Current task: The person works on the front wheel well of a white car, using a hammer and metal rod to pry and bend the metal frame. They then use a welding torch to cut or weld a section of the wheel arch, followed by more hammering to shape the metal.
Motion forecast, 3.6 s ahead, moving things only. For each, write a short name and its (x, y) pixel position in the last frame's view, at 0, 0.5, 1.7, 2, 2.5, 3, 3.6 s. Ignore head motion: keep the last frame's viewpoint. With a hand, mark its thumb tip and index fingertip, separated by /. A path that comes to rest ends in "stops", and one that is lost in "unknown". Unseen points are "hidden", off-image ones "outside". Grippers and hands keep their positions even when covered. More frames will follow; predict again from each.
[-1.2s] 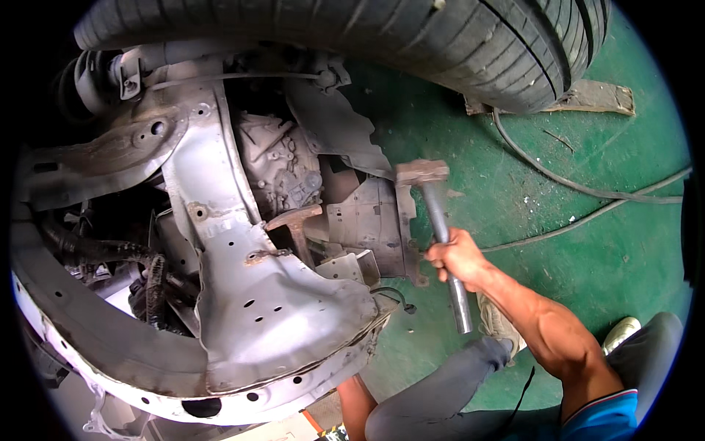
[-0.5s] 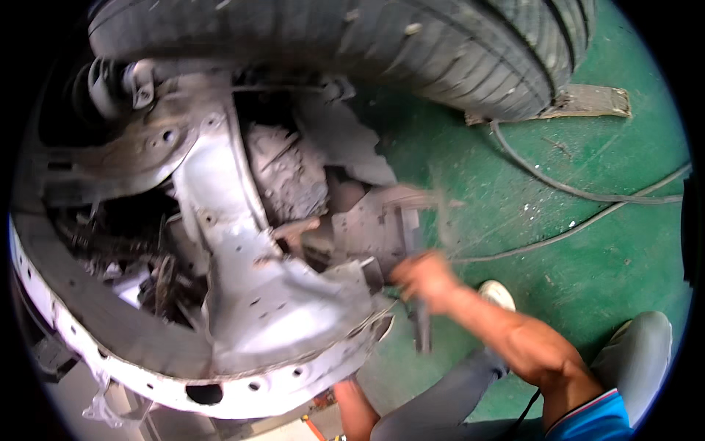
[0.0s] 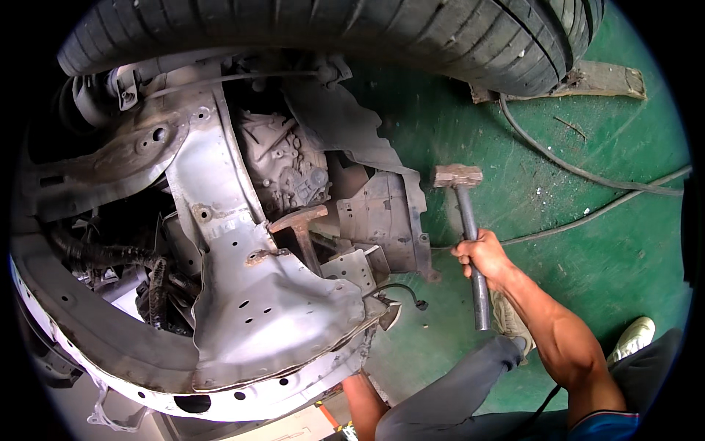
sledgehammer with steel handle: (468, 217) (482, 213) (493, 219) (396, 243) (470, 205) (475, 208) (490, 205)
rusty pick hammer: (301, 226) (295, 225) (295, 224) (316, 221) (297, 229) (284, 229) (284, 231)
right hand: (455, 250)/(463, 251) (468, 241)/(472, 244) (476, 248)/(481, 247) (392, 284)/(394, 276) (455, 238)/(460, 240) (459, 237)/(464, 241) (475, 233)/(482, 235)

